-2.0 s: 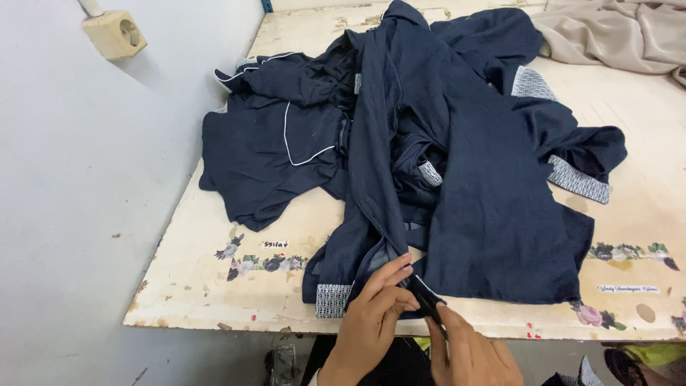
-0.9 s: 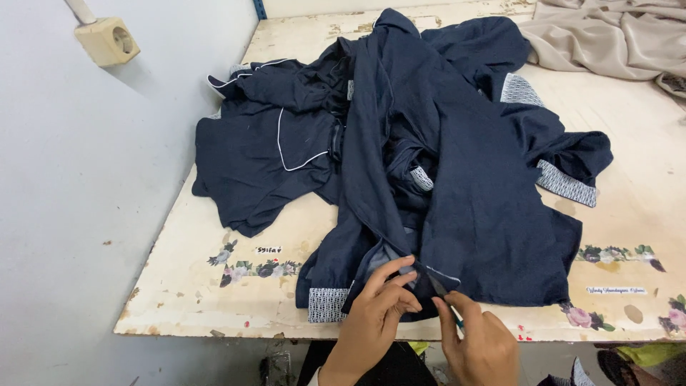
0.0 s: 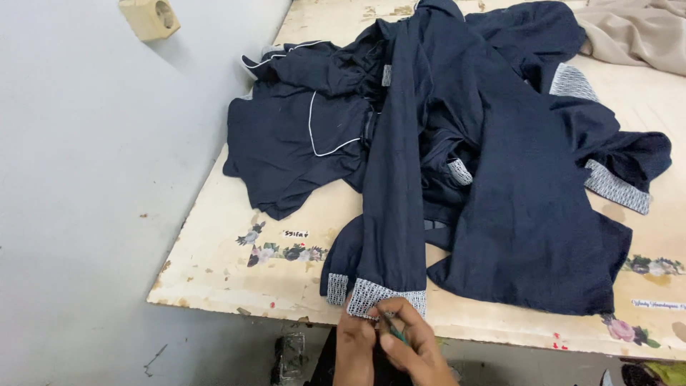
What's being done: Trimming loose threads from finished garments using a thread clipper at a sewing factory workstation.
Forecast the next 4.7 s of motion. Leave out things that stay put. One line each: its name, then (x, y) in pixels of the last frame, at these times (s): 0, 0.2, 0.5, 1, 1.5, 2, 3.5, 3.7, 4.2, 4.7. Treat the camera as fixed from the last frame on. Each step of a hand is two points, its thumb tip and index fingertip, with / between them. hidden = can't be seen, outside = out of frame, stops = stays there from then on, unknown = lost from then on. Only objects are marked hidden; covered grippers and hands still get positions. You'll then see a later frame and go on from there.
teal thread clipper: (392, 327) (395, 349) (414, 320) (420, 315) (425, 315) (441, 322) (480, 309) (487, 304) (452, 316) (462, 299)
left hand: (367, 322)/(365, 296) (358, 282)/(346, 278) (358, 297)/(351, 296) (385, 316)/(385, 310) (399, 320)/(392, 321) (394, 326)/(403, 327) (378, 290)/(390, 278) (392, 299)/(400, 285) (403, 310)/(415, 296) (346, 282)/(347, 268)
right hand: (385, 329)/(379, 312) (397, 331)/(395, 343) (406, 326)/(407, 310) (405, 312)/(412, 317) (416, 312)/(413, 315) (423, 319)/(429, 316) (478, 316)/(482, 284) (469, 303)/(489, 288) (432, 315)/(443, 304) (433, 296)/(454, 274)

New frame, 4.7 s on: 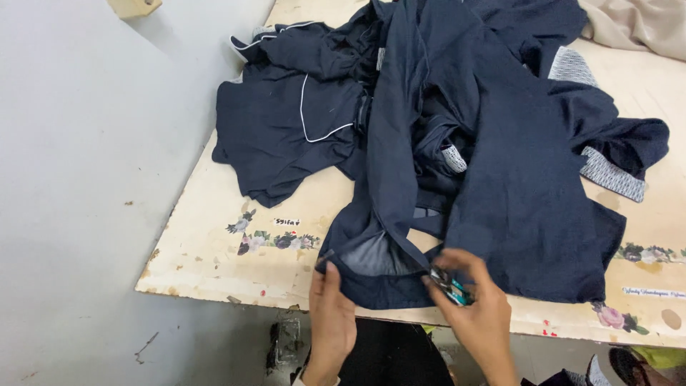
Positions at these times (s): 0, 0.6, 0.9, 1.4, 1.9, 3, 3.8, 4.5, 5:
teal thread clipper: (452, 286) (479, 299) (475, 300) (476, 313) (658, 347) (440, 316) (429, 299) (448, 300) (470, 324)
left hand: (336, 270)/(338, 256) (344, 280)/(362, 263) (360, 283)/(365, 284) (361, 277)/(350, 259) (383, 291)/(348, 244) (397, 311)/(339, 280) (389, 308)/(344, 272) (394, 299)/(404, 279) (378, 290)/(373, 260)
right hand: (423, 283)/(445, 262) (453, 287)/(454, 289) (449, 287)/(449, 292) (451, 293)/(460, 308) (628, 301)/(651, 279) (410, 305)/(408, 285) (412, 300)/(426, 282) (419, 295)/(417, 287) (440, 315)/(449, 295)

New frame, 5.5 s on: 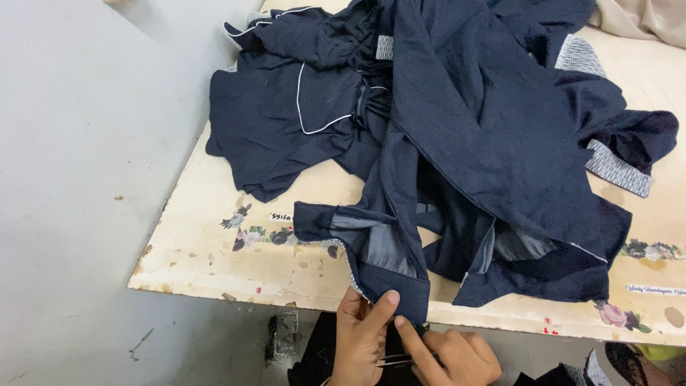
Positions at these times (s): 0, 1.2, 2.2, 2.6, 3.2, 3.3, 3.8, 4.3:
teal thread clipper: (413, 360) (421, 327) (417, 325) (457, 334) (453, 312) (456, 316) (495, 319) (461, 317)
left hand: (394, 292)/(388, 263) (392, 290)/(385, 268) (399, 291)/(391, 271) (400, 294)/(393, 271) (393, 300)/(368, 290) (370, 281)/(323, 257) (381, 283)/(361, 248) (390, 324)/(396, 325)
right hand: (423, 343)/(402, 318) (437, 333)/(429, 320) (443, 337)/(427, 318) (430, 336)/(446, 314) (421, 302)/(426, 284) (424, 306)/(429, 293) (464, 306)/(467, 296) (442, 316)/(451, 304)

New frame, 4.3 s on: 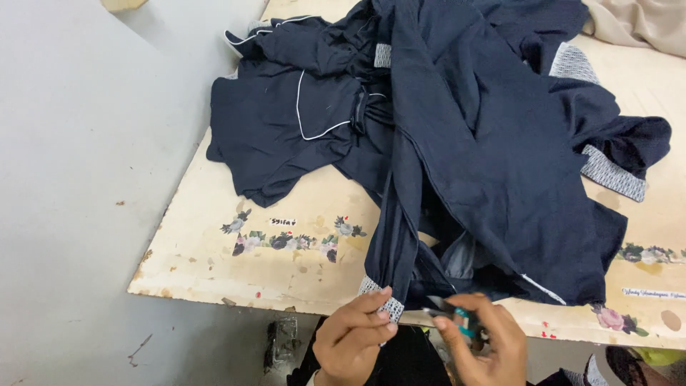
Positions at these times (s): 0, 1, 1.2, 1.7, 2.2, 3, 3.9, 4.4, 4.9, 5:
teal thread clipper: (459, 318) (442, 311) (471, 309) (459, 319) (456, 335) (464, 322) (482, 309) (446, 267) (449, 261) (449, 260)
navy shirt with patterned cuffs: (489, 150) (489, 149) (487, 149) (488, 150) (487, 150) (484, 154) (488, 150) (491, 143) (493, 165) (501, 168)
left hand: (388, 326)/(394, 327) (415, 333)/(411, 350) (408, 330)/(404, 345) (412, 338)/(409, 346) (390, 309)/(355, 301) (350, 296)/(318, 290) (292, 291)/(288, 277) (311, 308)/(308, 326) (263, 285)/(251, 272) (288, 276)/(275, 256)
right hand: (440, 318)/(449, 306) (411, 308)/(411, 301) (443, 303)/(447, 313) (434, 312)/(429, 288) (414, 319)/(419, 294) (435, 310)/(462, 280) (465, 307)/(489, 267) (427, 269)/(464, 230) unknown

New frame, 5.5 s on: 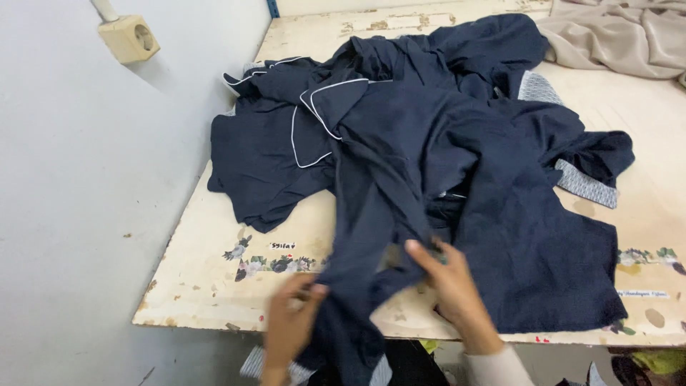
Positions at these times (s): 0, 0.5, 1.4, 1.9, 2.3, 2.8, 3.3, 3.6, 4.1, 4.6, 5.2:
teal thread clipper: (437, 261) (493, 267) (624, 284) (529, 271) (456, 307) (446, 308) (442, 309) (440, 309) outside outside (437, 339)
navy shirt with patterned cuffs: (466, 191) (471, 288) (447, 280) (417, 223) (405, 220) (404, 219) (402, 222) (401, 222) (401, 224) (396, 224) (403, 227)
left hand: (318, 285)/(315, 278) (188, 283)/(190, 255) (223, 282)/(235, 274) (296, 292)/(281, 278) (390, 381)/(392, 372) (346, 313)/(352, 318) (368, 317)/(362, 324) (329, 319)/(339, 332) (398, 382)/(391, 348) (358, 343)/(401, 336) (393, 369)/(364, 335)
right hand: (414, 242)/(413, 235) (631, 230)/(642, 220) (574, 260)/(634, 222) (499, 249)/(530, 231) (436, 313)/(446, 286) (434, 314)/(432, 295) (433, 314)/(429, 296) (431, 315)/(428, 298) outside/(421, 385) outside (421, 336)/(428, 325)

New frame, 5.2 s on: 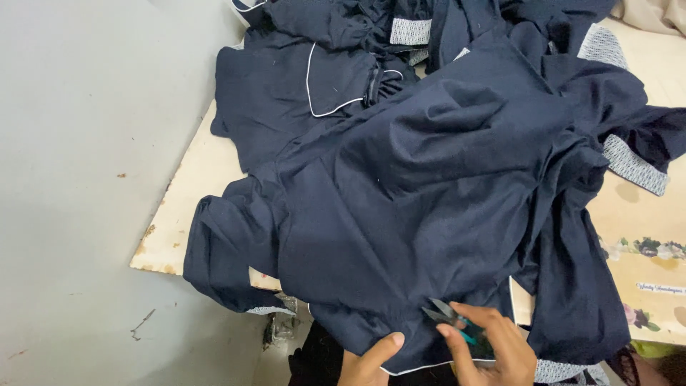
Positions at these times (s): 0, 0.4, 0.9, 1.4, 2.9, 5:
teal thread clipper: (459, 326) (445, 326) (431, 305) (492, 303) (454, 323) hidden
navy shirt with patterned cuffs: (427, 198) (427, 198) (427, 200) (428, 199) (429, 201) (471, 267)
left hand: (401, 346)/(372, 306) (401, 345)/(379, 306) (400, 343)/(383, 309) (402, 350)/(423, 326) (405, 335)/(449, 348) (235, 233)/(233, 202)
right hand: (441, 320)/(449, 310) (435, 315)/(437, 311) (426, 302)/(431, 294) (492, 305)/(480, 291) (446, 319)/(458, 312) (670, 298)/outside

